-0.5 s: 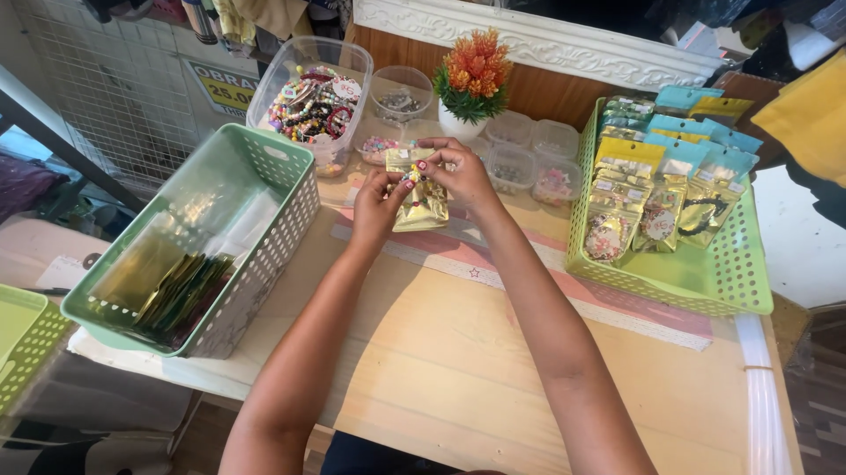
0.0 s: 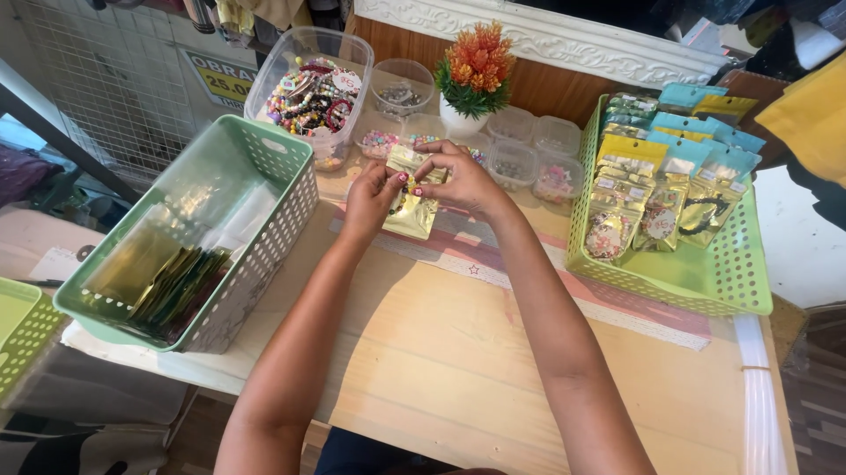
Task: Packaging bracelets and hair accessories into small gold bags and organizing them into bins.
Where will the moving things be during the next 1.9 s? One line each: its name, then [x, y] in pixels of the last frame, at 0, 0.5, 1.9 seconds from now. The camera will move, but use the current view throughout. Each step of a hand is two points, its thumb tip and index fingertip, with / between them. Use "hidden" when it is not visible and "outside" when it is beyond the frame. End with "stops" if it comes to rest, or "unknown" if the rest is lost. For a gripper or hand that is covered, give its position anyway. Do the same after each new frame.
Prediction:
colorful beaded bracelet: [406, 195] [410, 168] [407, 163]
right hand: [416, 194]/[420, 182] [415, 175]/[420, 172] [423, 168]/[426, 169]

